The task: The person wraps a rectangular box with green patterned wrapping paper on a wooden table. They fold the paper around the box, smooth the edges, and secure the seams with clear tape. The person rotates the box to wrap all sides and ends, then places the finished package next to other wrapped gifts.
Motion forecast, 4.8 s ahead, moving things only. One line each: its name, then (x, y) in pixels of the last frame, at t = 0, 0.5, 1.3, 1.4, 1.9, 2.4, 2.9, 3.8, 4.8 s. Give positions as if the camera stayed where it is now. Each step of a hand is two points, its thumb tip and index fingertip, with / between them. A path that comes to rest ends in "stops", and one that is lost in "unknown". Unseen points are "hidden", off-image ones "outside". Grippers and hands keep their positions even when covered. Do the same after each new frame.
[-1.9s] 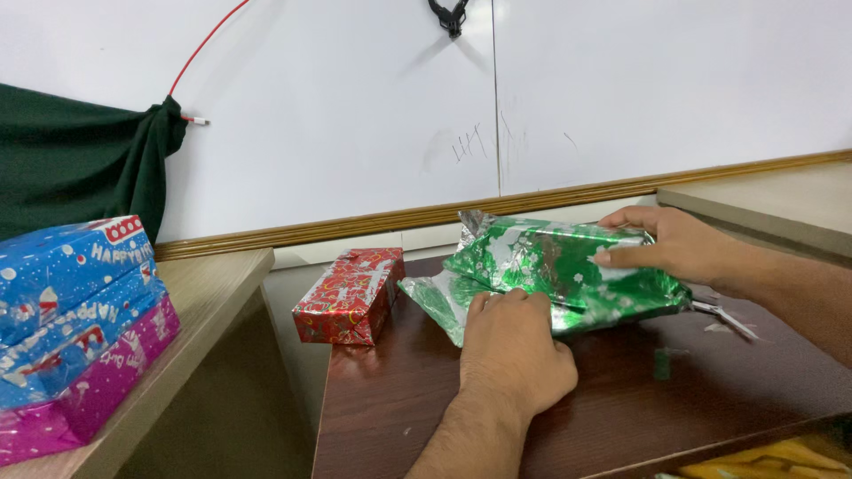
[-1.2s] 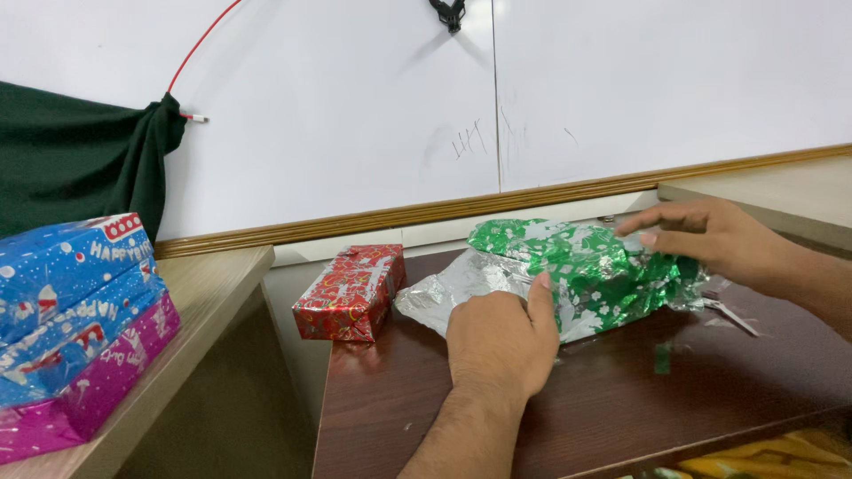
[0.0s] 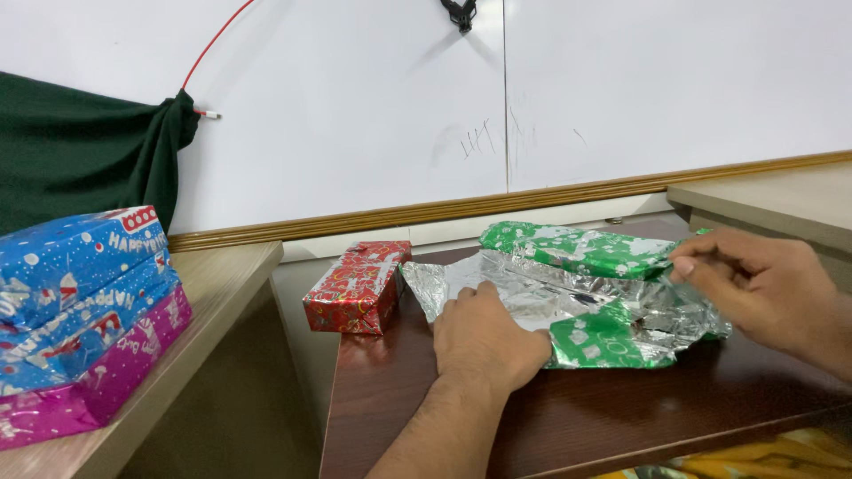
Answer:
green patterned foil wrapping paper: (572, 293) (577, 296) (566, 304) (573, 307) (570, 317) (568, 300) (576, 321) (566, 305) (571, 317)
white and blue rectangular box: (566, 290) (568, 294) (566, 287) (569, 287) (576, 290) (568, 300) (563, 307) stops
left hand: (543, 335)/(491, 303) (541, 343)/(493, 321) (597, 363)/(536, 346) (616, 365)/(550, 343) (580, 275)/(563, 321) (556, 320)/(548, 264) (539, 332)/(531, 279) (541, 330)/(526, 282) (540, 327)/(516, 285)
right hand: (678, 271)/(678, 268) (684, 267)/(688, 248) (624, 291)/(616, 251) (619, 290)/(610, 252) (613, 287)/(596, 255) (629, 286)/(628, 271) (626, 301)/(628, 287) (618, 275)/(606, 256) (621, 310)/(600, 252)

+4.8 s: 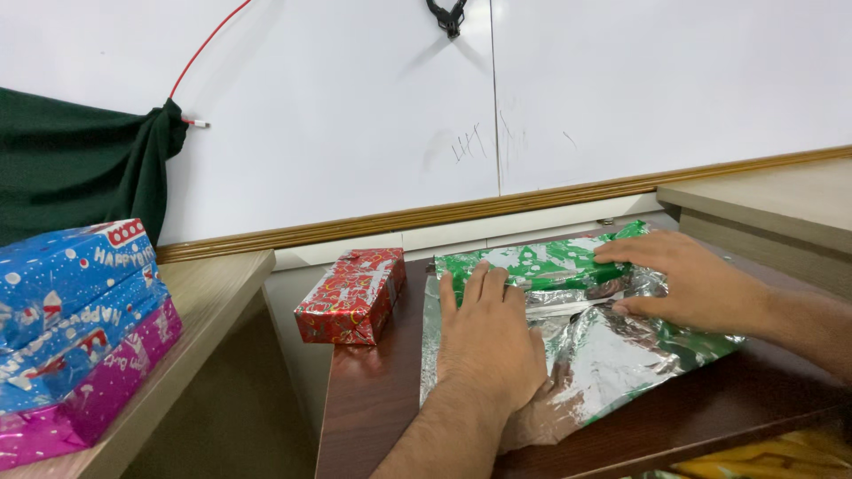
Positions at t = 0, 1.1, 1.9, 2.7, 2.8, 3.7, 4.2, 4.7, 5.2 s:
green patterned foil wrapping paper: (566, 322) (551, 306) (559, 340) (559, 333) (559, 333) (539, 303) (526, 300) (541, 305) (534, 303)
white and blue rectangular box: (552, 307) (551, 290) (543, 293) (543, 301) (543, 301) (536, 305) (528, 304) (539, 304) (536, 304)
left hand: (534, 333)/(509, 291) (543, 342)/(538, 311) (551, 338)/(534, 307) (550, 339)/(525, 311) (550, 341)/(526, 312) (539, 338)/(515, 316) (512, 347)/(512, 314) (541, 341)/(519, 320) (527, 349)/(515, 323)
right hand: (615, 314)/(593, 256) (589, 284)/(576, 257) (573, 335)/(562, 315) (573, 330)/(565, 283) (578, 331)/(567, 282) (713, 281)/(708, 285) (622, 336)/(600, 322) (611, 345)/(600, 333) (620, 342)/(607, 345)

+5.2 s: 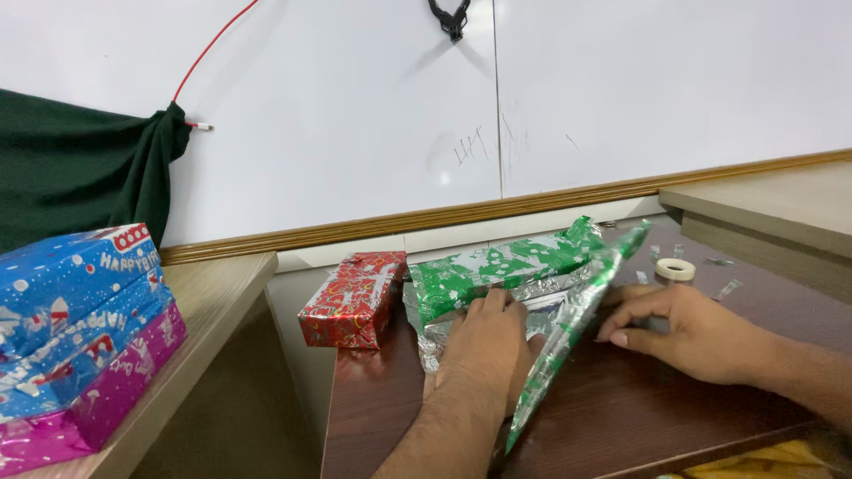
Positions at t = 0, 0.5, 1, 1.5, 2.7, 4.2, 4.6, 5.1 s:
green patterned foil wrapping paper: (532, 303) (539, 305) (539, 301) (534, 300) (529, 293) (558, 329) stops
strip of clear tape: hidden hidden hidden (600, 337) (595, 337) (554, 279) (559, 280) (565, 281)
left hand: (526, 349)/(514, 323) (544, 343)/(520, 321) (531, 339)/(518, 317) (509, 358)/(517, 320) (508, 363)/(525, 305) (548, 341)/(515, 308) (536, 344)/(547, 305) (550, 376)/(544, 308)
right hand: (618, 342)/(606, 345) (612, 339)/(599, 328) (594, 340)/(594, 329) (601, 330)/(600, 322) (617, 321)/(616, 316) (548, 297)/(540, 230) (558, 291)/(538, 231) (569, 299)/(547, 235)

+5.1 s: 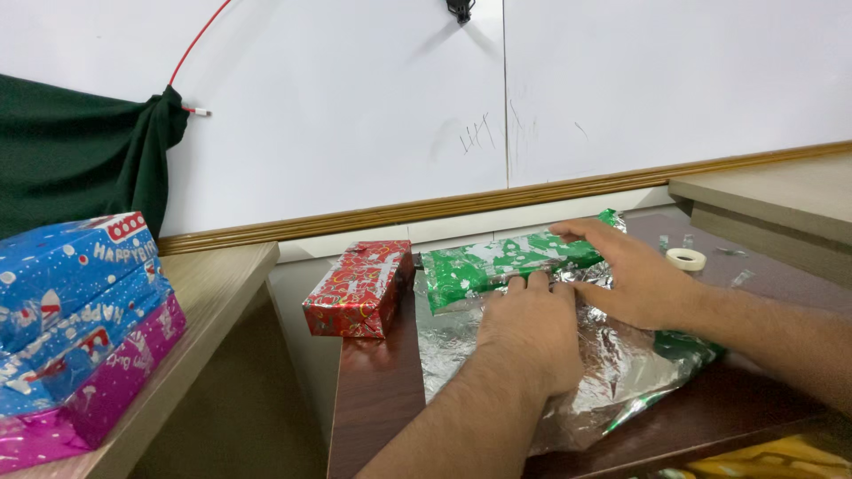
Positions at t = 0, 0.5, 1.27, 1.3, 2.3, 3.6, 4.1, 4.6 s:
green patterned foil wrapping paper: (566, 322) (552, 306) (554, 313) (554, 312) (564, 324) stops
strip of clear tape: (570, 273) (576, 274) (568, 283) (567, 283) (572, 287) stops
left hand: (555, 370)/(549, 300) (548, 340)/(531, 290) (565, 348)/(540, 310) (567, 350)/(541, 312) (571, 356)/(548, 315) (569, 349)/(537, 306) (575, 349)/(541, 312) (571, 352)/(539, 314)
right hand: (574, 292)/(553, 226) (584, 291)/(577, 237) (578, 287)/(558, 260) (579, 286)/(558, 258) (570, 290)/(583, 256) (579, 288)/(584, 248) (572, 306)/(560, 255) (578, 289)/(589, 243)

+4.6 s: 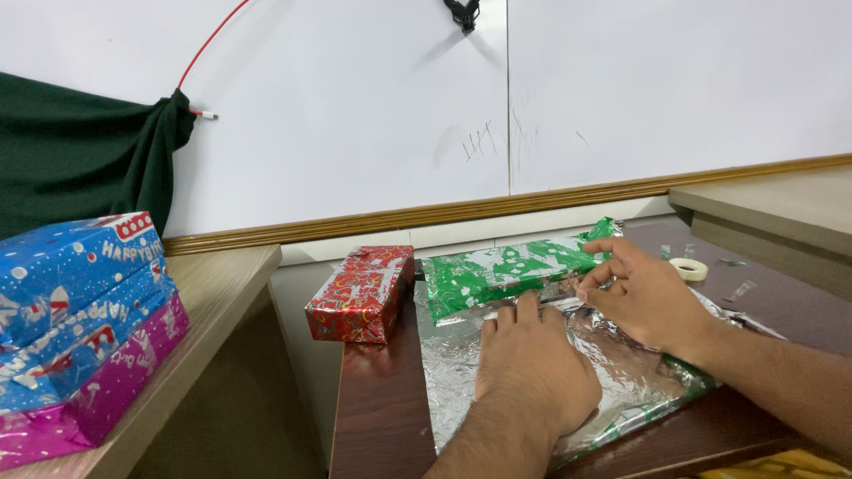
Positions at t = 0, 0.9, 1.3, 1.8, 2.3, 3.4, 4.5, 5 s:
right hand: (579, 295)/(590, 249) (568, 291)/(588, 241) (575, 285)/(583, 262) (579, 296)/(580, 261) (580, 296)/(576, 264) (561, 302)/(578, 264) (565, 305)/(588, 265) (576, 293)/(574, 263)

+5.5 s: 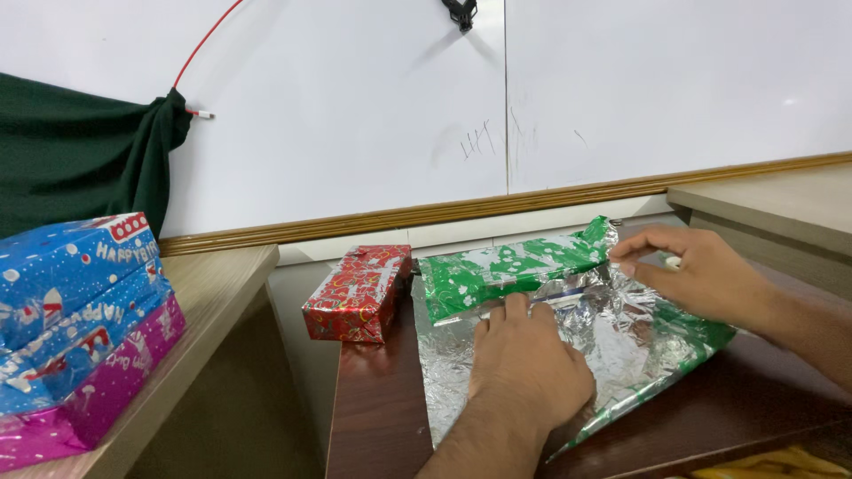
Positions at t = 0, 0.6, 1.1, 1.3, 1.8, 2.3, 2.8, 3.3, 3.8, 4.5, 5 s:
green patterned foil wrapping paper: (562, 322) (520, 276) (517, 269) (518, 274) (519, 282) (520, 280) (520, 282) (520, 281) (521, 280) (520, 282) (513, 278)
left hand: (569, 352)/(534, 321) (541, 295)/(520, 288) (543, 315)/(531, 287) (534, 306)/(525, 299) (544, 321)/(524, 320) (549, 326)/(527, 324) (549, 326)/(524, 326) (547, 327)/(525, 327) (548, 327)/(526, 327) (547, 328)/(526, 327) (551, 329)/(520, 300)
right hand: (620, 272)/(616, 257) (653, 313)/(628, 267) (660, 258)/(682, 268) (636, 296)/(624, 282) (629, 308)/(604, 299) (630, 308)/(604, 297) (629, 311)/(608, 294) (623, 302)/(609, 291) (604, 302)/(602, 293) (611, 301)/(609, 300) (611, 299)/(608, 296)

